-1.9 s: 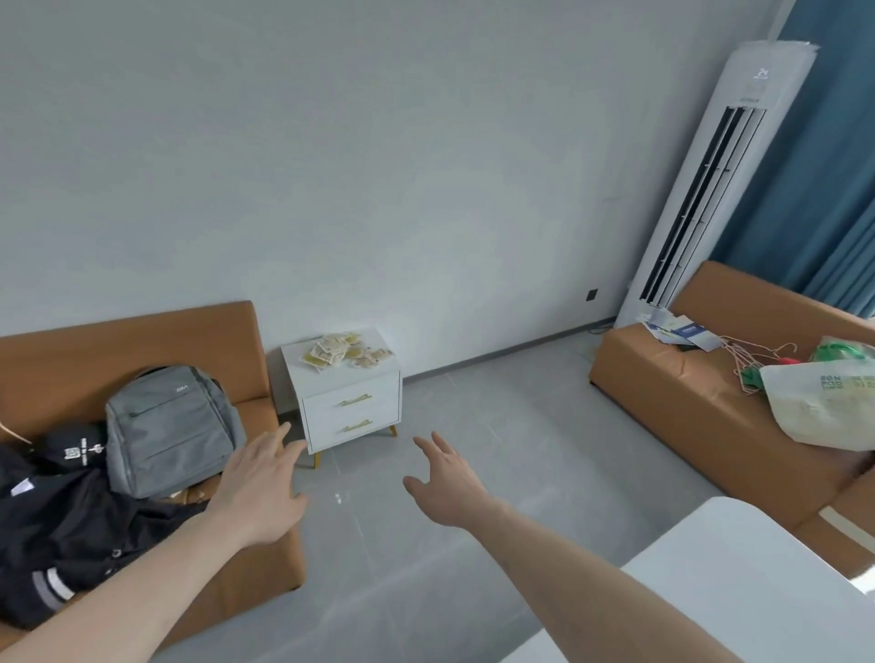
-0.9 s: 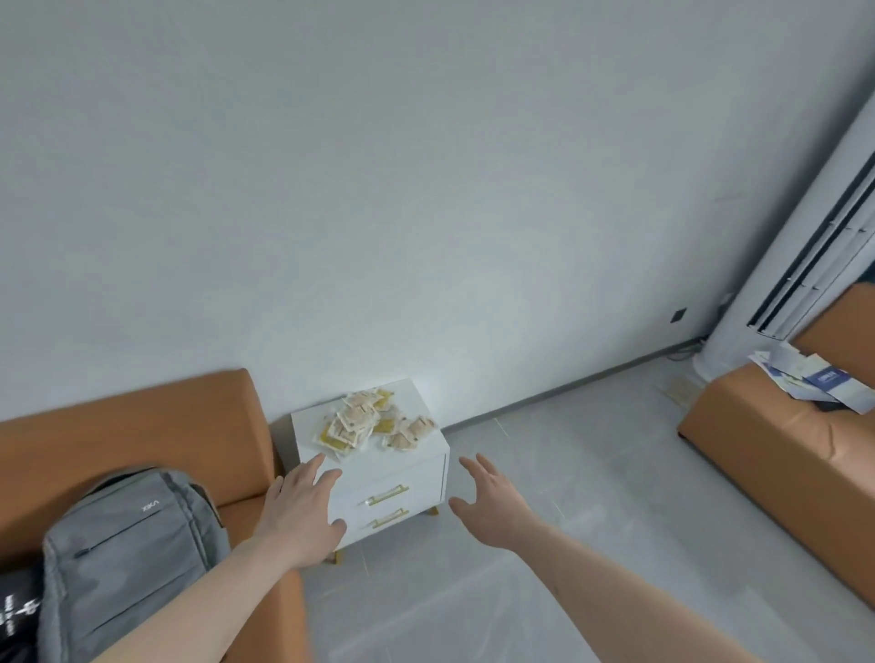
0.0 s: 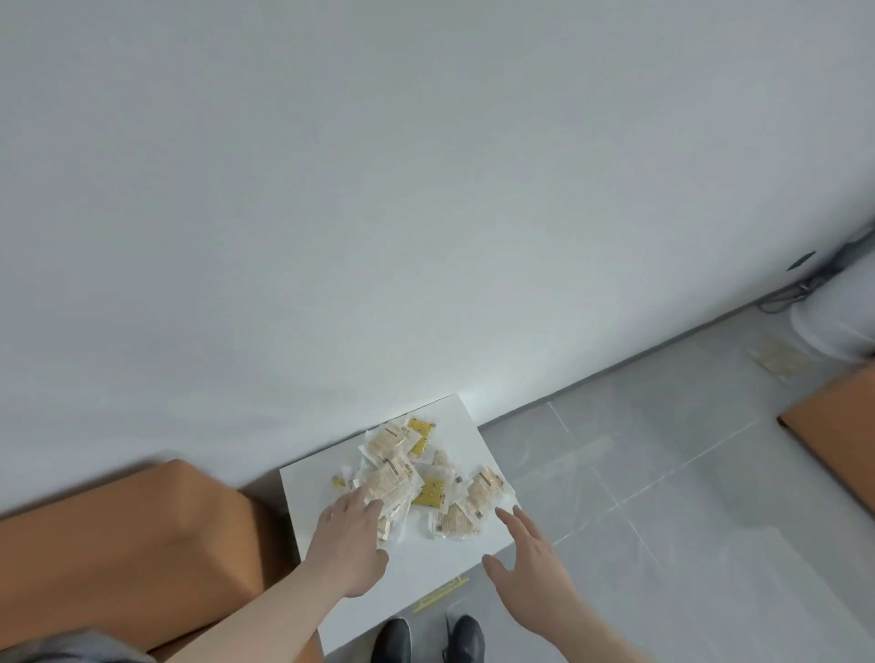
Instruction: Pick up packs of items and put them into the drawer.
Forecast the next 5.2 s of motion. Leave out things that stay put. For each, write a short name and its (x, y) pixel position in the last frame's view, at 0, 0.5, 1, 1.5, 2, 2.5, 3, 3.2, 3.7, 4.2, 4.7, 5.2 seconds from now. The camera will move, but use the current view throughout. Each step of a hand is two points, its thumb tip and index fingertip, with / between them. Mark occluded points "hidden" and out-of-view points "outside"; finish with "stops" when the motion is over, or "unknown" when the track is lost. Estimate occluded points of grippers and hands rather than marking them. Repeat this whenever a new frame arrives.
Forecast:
bunch of clear packets with beige print: (392, 480) (392, 480) (388, 477) (385, 466) (386, 460) (390, 459) (395, 450) (394, 459) (420, 605) outside outside hidden
bunch of clear beige and yellow packets: (485, 488) (485, 488) (487, 484) (487, 496) (440, 490) (448, 494) (453, 499) (469, 510) outside outside outside hidden
left hand: (384, 541)/(382, 495) (396, 513)/(392, 467) (368, 496)/(384, 469) (371, 440)/(373, 450) (371, 437)/(372, 449) (375, 438)/(378, 446) (387, 433)/(386, 442) (387, 441)/(375, 453) (413, 576)/(401, 586) outside outside unknown
right hand: (490, 552)/(499, 504) (475, 498)/(490, 470) (471, 500)/(501, 473) (483, 497)/(491, 506) (441, 493)/(443, 495) (446, 495)/(449, 491) (453, 500)/(455, 495) (471, 511)/(470, 513) outside outside unknown

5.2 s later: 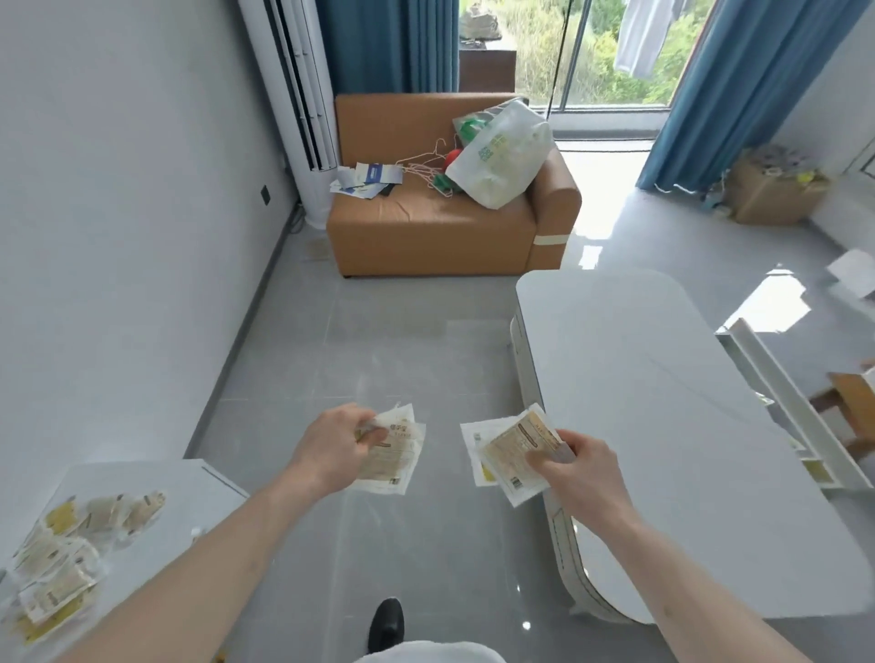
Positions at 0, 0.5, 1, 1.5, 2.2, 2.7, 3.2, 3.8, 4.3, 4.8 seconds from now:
bunch of clear packets with beige print: (387, 451) (674, 562) (826, 506) outside outside outside (841, 402) (825, 404) (814, 390) (837, 384)
bunch of clear beige and yellow packets: (520, 452) (860, 605) outside outside outside outside (822, 410) (831, 411) (788, 392) (786, 369)
left hand: (383, 428)/(374, 438) (664, 533)/(657, 556) (818, 479)/(826, 494) outside outside outside (827, 397)/(831, 400) (810, 400)/(816, 400) (800, 387)/(802, 386) (820, 381)/(823, 381)
right hand: (537, 457)/(527, 452) outside outside outside outside outside (827, 403)/(818, 406) (839, 408)/(838, 415) (799, 387)/(792, 388) (822, 383)/(806, 391)

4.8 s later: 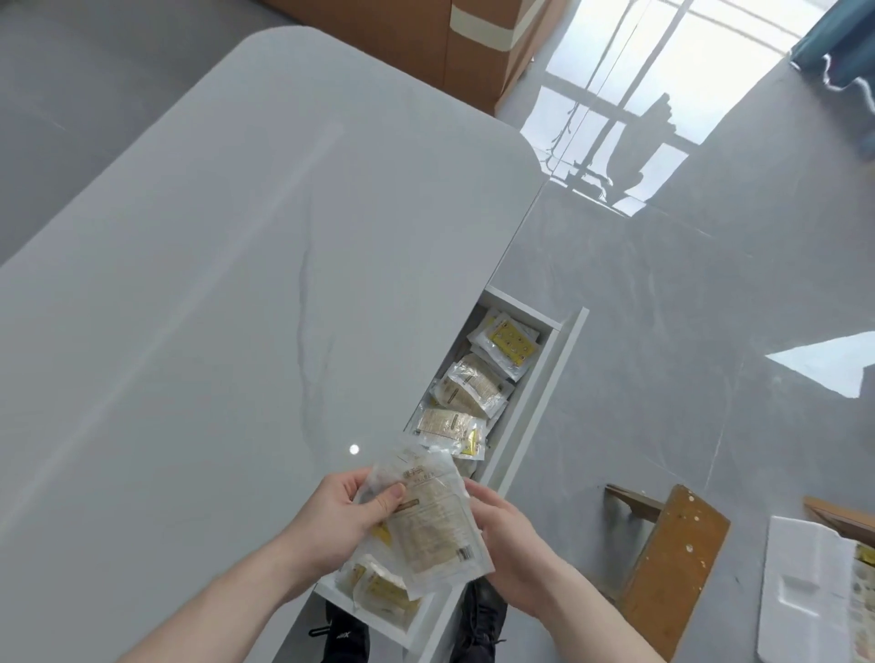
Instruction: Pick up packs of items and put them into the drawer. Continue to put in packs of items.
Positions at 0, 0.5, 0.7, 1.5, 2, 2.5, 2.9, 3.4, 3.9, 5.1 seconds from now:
bunch of clear packets with beige print: (427, 519) (404, 474) (404, 470) (422, 509) (423, 508) (418, 515) (418, 515) hidden hidden hidden
clear packet with beige print: hidden (493, 400) (489, 385) (484, 384) (484, 384) (484, 384) (484, 384) hidden hidden hidden
clear packet with beige print: hidden hidden hidden (485, 451) (440, 438) (438, 437) (438, 437) hidden hidden hidden
left hand: (402, 490)/(416, 493) (379, 457)/(384, 462) (379, 455)/(386, 460) (405, 493)/(419, 509) (410, 530)/(411, 525) (376, 568)/(386, 566) outside/(166, 653) unknown
right hand: (444, 493)/(443, 484) (506, 403)/(535, 389) (491, 398)/(529, 394) (503, 439)/(501, 436) (487, 457)/(472, 420) (505, 548)/(485, 487) outside/(456, 634) unknown

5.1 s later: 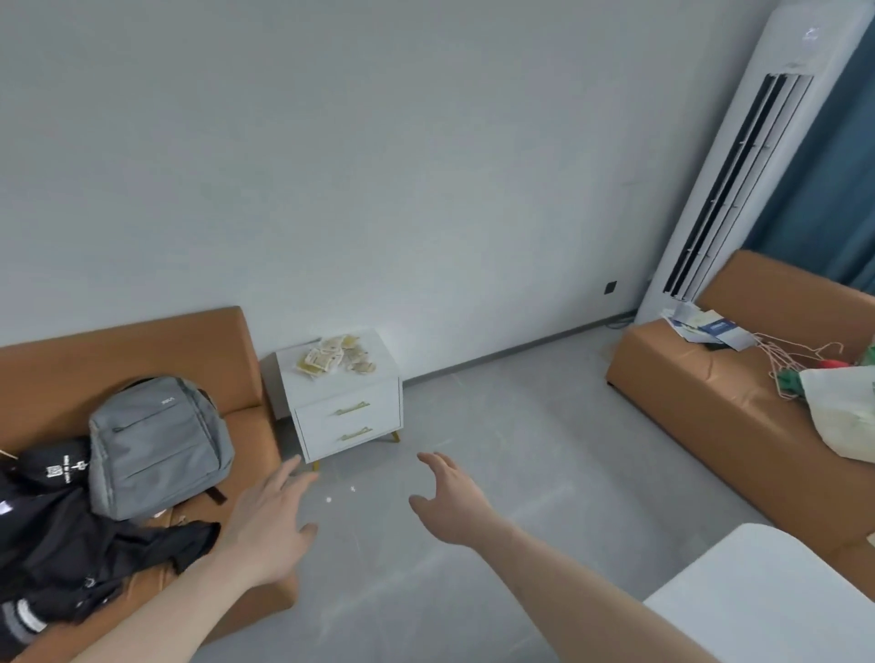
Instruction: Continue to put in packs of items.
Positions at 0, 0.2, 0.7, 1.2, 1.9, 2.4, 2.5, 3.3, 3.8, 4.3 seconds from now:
bunch of clear printed packets: hidden hidden hidden (330, 344) (330, 344) (330, 344) (330, 344) (321, 329) (319, 360) (317, 351)
left hand: (313, 520)/(315, 467) (287, 468)/(293, 426) (306, 370)/(313, 348) (317, 329)/(316, 316) (307, 313)/(306, 312) (329, 332)/(315, 333) (330, 336)/(314, 337) (318, 326)/(319, 327) (312, 354)/(310, 356) (312, 347)/(312, 348)
right hand: (416, 495)/(424, 452) (383, 439)/(394, 408) (378, 367)/(392, 350) (382, 322)/(389, 313) (356, 313)/(364, 311) (352, 329)/(362, 329) (349, 331)/(361, 333) (368, 337)/(366, 341) (368, 350)/(367, 351) (362, 341)/(361, 340)

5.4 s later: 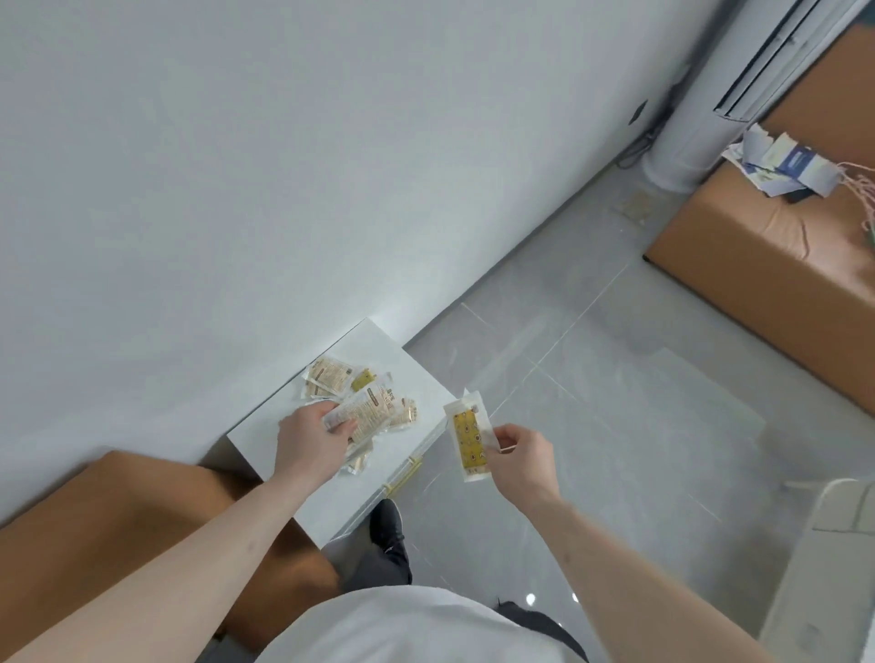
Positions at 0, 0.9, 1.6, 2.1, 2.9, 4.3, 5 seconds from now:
bunch of clear printed packets: (362, 411) (664, 508) outside outside outside outside outside
bunch of yellow dotted packets: (469, 437) (780, 625) outside outside hidden hidden outside
left hand: (353, 419)/(349, 411) (644, 512)/(632, 514) outside outside outside outside outside
right hand: (492, 443)/(479, 441) (792, 638)/(774, 627) outside outside unknown

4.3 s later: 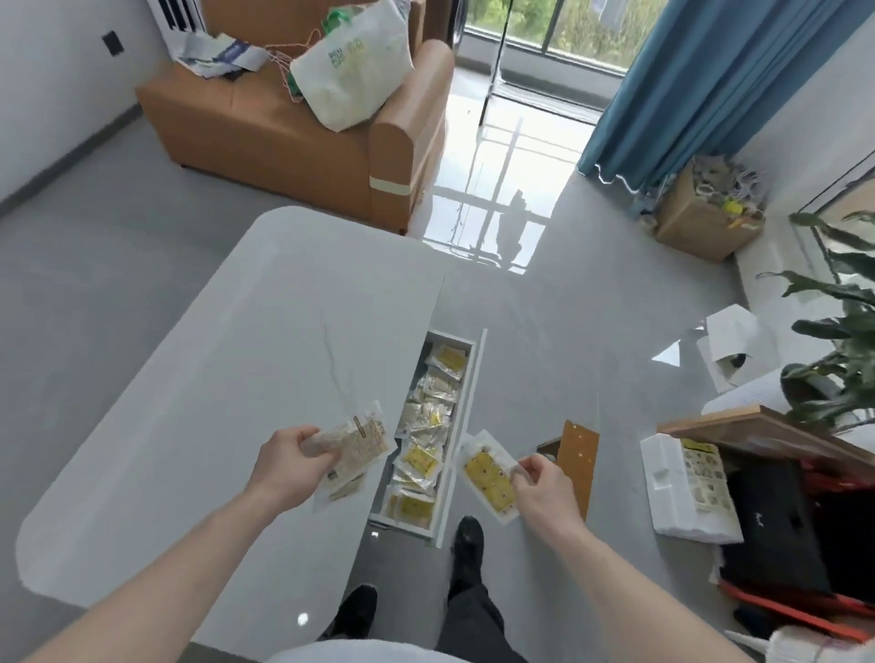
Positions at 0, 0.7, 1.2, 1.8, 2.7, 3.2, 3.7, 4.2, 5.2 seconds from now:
bunch of clear printed packets: (353, 451) (383, 421) (373, 435) (380, 427) (412, 403) (400, 405) (423, 415) (431, 453) (416, 433)
bunch of yellow dotted packets: (489, 478) (448, 453) (419, 480) (436, 429) (416, 411) stops
yellow dotted packet: hidden hidden hidden hidden (448, 419) (437, 377) stops
clear packet with beige print: hidden hidden hidden hidden hidden hidden (449, 423) (452, 403) (429, 377)
left hand: (337, 451)/(330, 459) (374, 430)/(373, 427) (365, 444)/(363, 441) (379, 430)/(371, 433) (409, 411)/(409, 408) (394, 415)/(396, 411) (420, 423)/(424, 423) (411, 462)/(421, 455) (362, 451)/(364, 429)
right hand: (515, 465)/(512, 473) (464, 422)/(459, 422) (440, 451)/(427, 447) (448, 404)/(441, 402) (456, 414)/(452, 413) (447, 378)/(456, 380) (451, 420)/(448, 422) (459, 399)/(460, 397) (454, 429)/(444, 396)

